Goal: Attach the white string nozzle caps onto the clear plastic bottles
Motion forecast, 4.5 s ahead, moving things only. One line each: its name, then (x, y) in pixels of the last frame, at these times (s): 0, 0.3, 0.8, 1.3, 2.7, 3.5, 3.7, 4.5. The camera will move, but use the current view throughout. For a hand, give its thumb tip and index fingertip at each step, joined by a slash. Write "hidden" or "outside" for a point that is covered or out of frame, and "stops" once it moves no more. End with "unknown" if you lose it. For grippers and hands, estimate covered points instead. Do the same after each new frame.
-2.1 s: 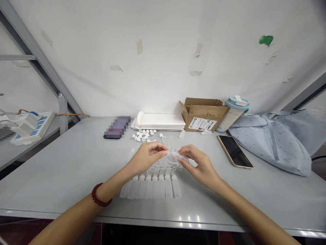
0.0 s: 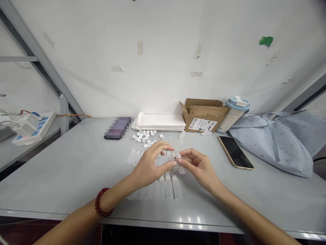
clear plastic bottle: (180, 166) (180, 167) (181, 169) (186, 192) (183, 190) stops
white string nozzle cap: (177, 156) (177, 156) (179, 160) hidden (181, 179) stops
clear plastic bottle: (182, 135) (182, 135) (182, 135) (182, 135) (182, 134) (187, 143) (188, 141) (185, 146)
left hand: (175, 161)/(174, 151) (173, 160)/(178, 152) (181, 178)/(185, 157) (186, 204)/(189, 182) (159, 139)/(166, 141) (157, 139)/(161, 141) (157, 139)/(161, 140) (160, 137)/(162, 138)
right hand: (178, 160)/(179, 158) (179, 160)/(180, 159) (179, 159)/(180, 159) (186, 181)/(191, 189) (189, 137)/(180, 135) (193, 146)/(187, 146) (194, 143)/(189, 145) (187, 150)/(182, 143)

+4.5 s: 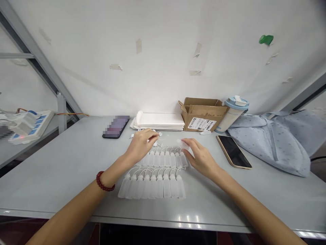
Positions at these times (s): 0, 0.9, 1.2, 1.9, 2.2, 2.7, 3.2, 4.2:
clear plastic bottle: (183, 145) (177, 153) (178, 152) (179, 154) (178, 155) (181, 161) (182, 164) (190, 190)
white string nozzle cap: (156, 136) (171, 146) (172, 145) (174, 148) (174, 148) (179, 152) (181, 155) hidden
left hand: (159, 136)/(161, 137) (172, 146)/(172, 144) (172, 145)/(173, 145) (174, 150)/(178, 151) (176, 149)/(178, 151) (175, 156)/(181, 144) (183, 171)/(189, 153) (191, 205)/(188, 187)
right hand: (185, 149)/(181, 142) (179, 158)/(174, 150) (179, 158)/(176, 149) (179, 159)/(176, 147) (177, 160)/(176, 149) (179, 156)/(179, 151) (180, 157)/(180, 155) (193, 190)/(200, 193)

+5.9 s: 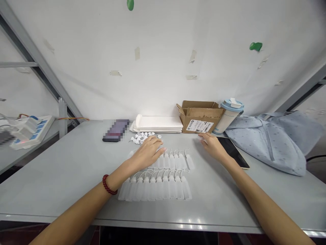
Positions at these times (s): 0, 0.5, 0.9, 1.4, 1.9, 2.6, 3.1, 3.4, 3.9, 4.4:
clear plastic bottle: (201, 138) (184, 150) (182, 155) (180, 157) (180, 158) (179, 159) (177, 156) (184, 153) (184, 151) (182, 153)
white string nozzle cap: hidden (171, 150) (174, 153) (174, 155) (174, 156) (173, 157) (171, 154) (143, 136) hidden hidden
left hand: (165, 149)/(165, 148) (169, 151)/(174, 153) (173, 154)/(175, 155) (174, 154)/(177, 154) (174, 158)/(179, 156) (175, 158)/(178, 159) (171, 153)/(172, 152) (143, 136)/(146, 138) (149, 141)/(151, 142) (150, 142)/(151, 146)
right hand: (201, 140)/(197, 136) (184, 155)/(178, 148) (182, 159)/(175, 151) (181, 162)/(174, 152) (181, 163)/(174, 153) (180, 162)/(173, 154) (181, 162)/(171, 153) (185, 156)/(177, 147) (184, 154)/(178, 146) (182, 156)/(177, 149)

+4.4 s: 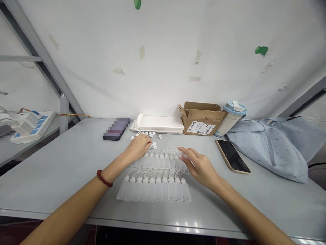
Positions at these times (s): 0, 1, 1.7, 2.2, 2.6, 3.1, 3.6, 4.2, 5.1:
clear plastic bottle: (183, 154) (185, 152) (181, 156) (179, 161) (180, 163) (182, 161) stops
white string nozzle cap: (152, 145) (169, 156) (173, 153) (172, 158) (172, 161) (172, 159) (173, 160) stops
left hand: (151, 142)/(152, 146) (167, 150)/(166, 155) (170, 150)/(170, 155) (174, 156)/(173, 165) (175, 162)/(173, 165) (176, 164)/(175, 162) (176, 162)/(175, 169) (177, 158)/(172, 173) (176, 157)/(173, 172)
right hand: (183, 157)/(177, 150) (184, 155)/(180, 147) (182, 161)/(176, 152) (179, 165)/(174, 155) (179, 167)/(176, 160) (179, 164)/(176, 160) (180, 164)/(177, 161) (181, 163)/(180, 161) (181, 161)/(180, 161)

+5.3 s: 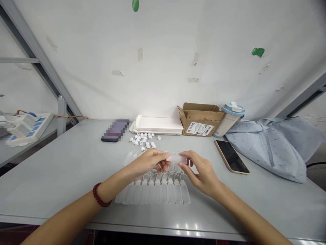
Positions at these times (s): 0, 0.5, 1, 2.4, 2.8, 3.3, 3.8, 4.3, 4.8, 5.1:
clear plastic bottle: (178, 159) (180, 159) (180, 158) (181, 159) (182, 158) (181, 159) (177, 157) (188, 141) (192, 137) (191, 137)
white string nozzle cap: (169, 158) (171, 159) (171, 158) (174, 159) (174, 160) (174, 160) (169, 159) (143, 143) hidden hidden
left hand: (172, 153)/(169, 169) (173, 157)/(171, 166) (173, 156)/(172, 164) (174, 159)/(173, 168) (176, 157)/(176, 173) (174, 162)/(168, 173) (169, 159)/(167, 161) (140, 144)/(144, 147) (142, 146)/(146, 149) (143, 147)/(146, 149)
right hand: (181, 164)/(179, 157) (184, 161)/(179, 158) (184, 159)/(179, 159) (186, 155)/(181, 160) (187, 158)/(181, 157) (185, 156)/(181, 162) (184, 151)/(184, 161) (191, 142)/(191, 140) (197, 139)/(196, 136) (191, 144)/(196, 152)

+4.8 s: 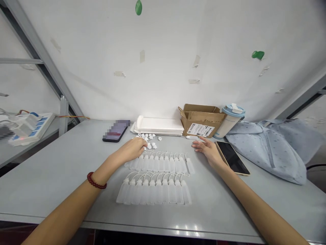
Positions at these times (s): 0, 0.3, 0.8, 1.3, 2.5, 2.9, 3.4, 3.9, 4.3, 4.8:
clear plastic bottle: (191, 166) (191, 166) (190, 166) (190, 164) (181, 163) (182, 162) (182, 165) (185, 165) stops
white string nozzle cap: hidden hidden hidden (150, 142) (173, 158) (174, 159) (174, 161) (175, 162) (175, 164) (176, 166)
left hand: (143, 147)/(147, 149) (144, 147)/(147, 150) (145, 147)/(144, 150) (152, 142)/(151, 144) (173, 158)/(176, 157) (174, 161)/(176, 161) (177, 159)/(173, 172) (174, 165)/(178, 163) (177, 166)/(180, 164) (177, 171)/(175, 170)
right hand: (197, 140)/(196, 137) (192, 145)/(197, 153) (190, 163)/(201, 166) (190, 163)/(199, 168) (180, 161)/(181, 174) (181, 155)/(177, 158) (181, 156)/(178, 159) (182, 154)/(179, 158) (182, 154)/(179, 159) (180, 155)/(178, 161)

